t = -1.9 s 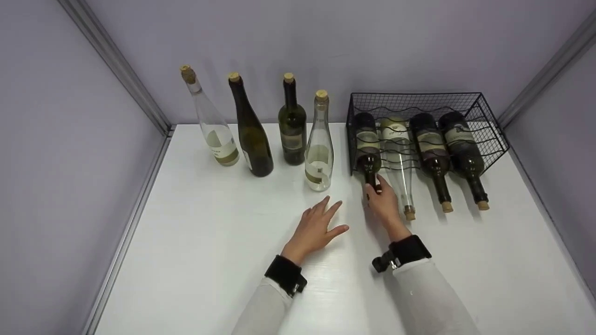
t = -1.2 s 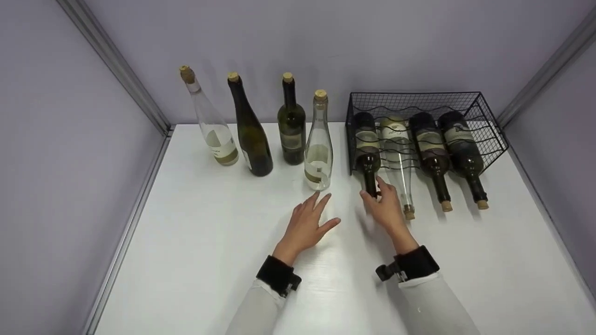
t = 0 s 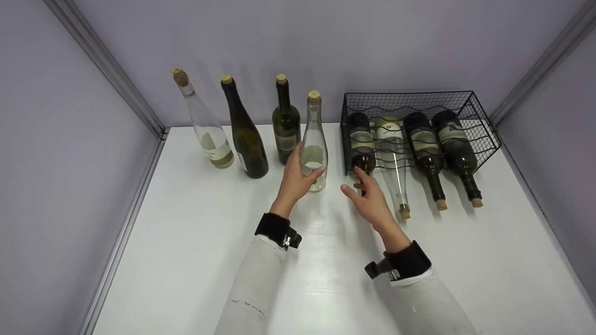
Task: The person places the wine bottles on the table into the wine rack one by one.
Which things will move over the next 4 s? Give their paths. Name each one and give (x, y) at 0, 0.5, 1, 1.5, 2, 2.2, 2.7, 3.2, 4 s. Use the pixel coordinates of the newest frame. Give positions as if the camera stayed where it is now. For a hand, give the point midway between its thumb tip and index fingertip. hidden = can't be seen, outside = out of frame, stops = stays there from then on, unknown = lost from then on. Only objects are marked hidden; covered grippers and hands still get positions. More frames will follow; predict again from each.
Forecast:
clear wine bottle with white and gold label: (314, 149) (314, 150) (310, 155) (313, 157) (315, 170) (314, 171) (307, 178) (306, 180) (309, 185)
left hand: (312, 153) (314, 155) (309, 161) (308, 166) (308, 171) (306, 173) (298, 175) (301, 177) (302, 181)
right hand: (349, 175) (346, 174) (346, 175) (344, 175) (353, 174) (353, 175) (355, 175) (345, 190) (344, 198)

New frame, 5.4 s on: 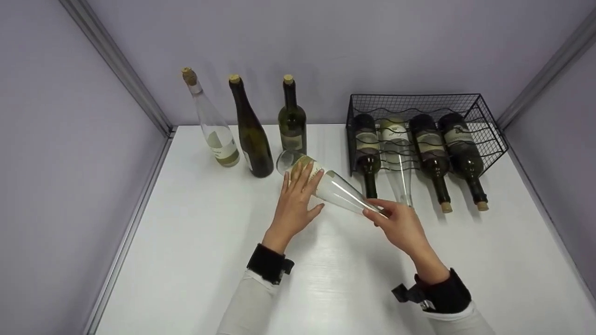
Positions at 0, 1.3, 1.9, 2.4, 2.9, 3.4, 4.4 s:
clear wine bottle with white and gold label: (328, 184) (379, 148) (411, 144) (440, 142) (465, 139) (481, 136) (482, 135)
left hand: (323, 186) (356, 193) (368, 200) unknown
right hand: (365, 203) (410, 181) (436, 177) (460, 175) (482, 172) (496, 167) (497, 163)

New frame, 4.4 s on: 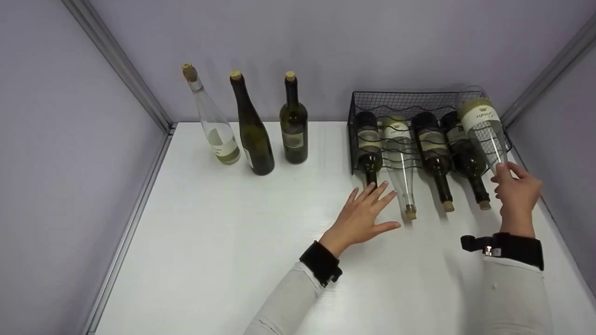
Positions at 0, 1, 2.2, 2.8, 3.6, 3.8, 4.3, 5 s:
right hand: (501, 162) (500, 163) (460, 150) (398, 161) (346, 179) (338, 183) (321, 188) unknown

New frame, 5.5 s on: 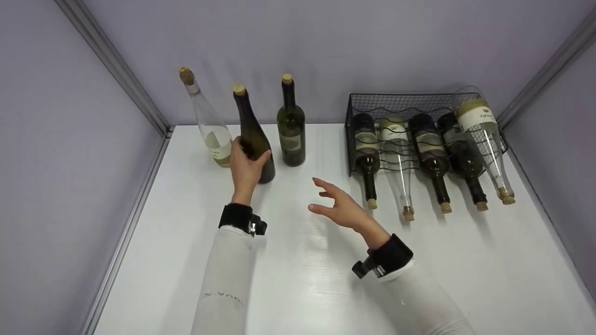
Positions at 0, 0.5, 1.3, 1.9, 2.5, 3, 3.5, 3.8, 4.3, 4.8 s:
tall tapered dark wine bottle with white label: (254, 140) (273, 147) (289, 169) (292, 176) (296, 178) (301, 181) (310, 183) (317, 178) (342, 169) (356, 160)
left hand: (258, 143) (272, 152) (286, 167) (292, 173) (301, 177) (304, 179) (313, 182) (318, 183) (330, 191) (346, 198)
right hand: (313, 192) (313, 187) (322, 177) (326, 191) (328, 196) (332, 198) (345, 204) (355, 203) (376, 197) (392, 192)

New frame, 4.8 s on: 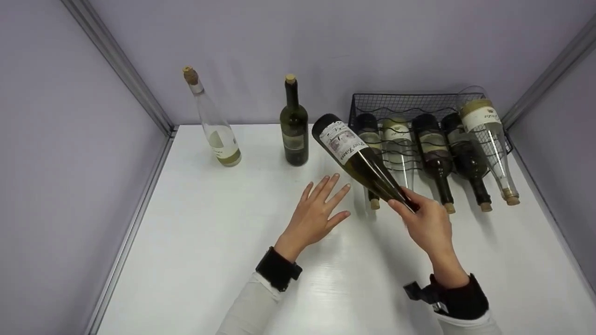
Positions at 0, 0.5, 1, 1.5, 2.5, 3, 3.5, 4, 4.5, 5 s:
tall tapered dark wine bottle with white label: (359, 160) (386, 146) (414, 137) (440, 136) (450, 135) stops
left hand: (348, 198) (360, 199) (371, 198) (381, 202) (390, 204) unknown
right hand: (395, 192) (415, 182) (440, 174) (457, 170) (460, 164) (460, 162) (461, 162) (459, 165) (460, 164) (446, 158)

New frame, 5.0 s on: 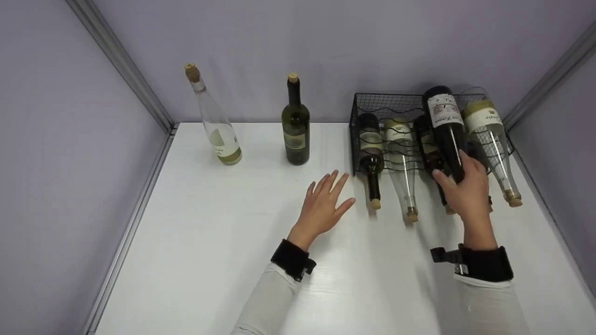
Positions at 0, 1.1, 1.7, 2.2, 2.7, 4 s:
left hand: (351, 185) (291, 153) (291, 138) (292, 130) (291, 122) (296, 131)
right hand: (448, 159) (373, 169) (350, 171) (339, 175) (334, 177) (335, 178)

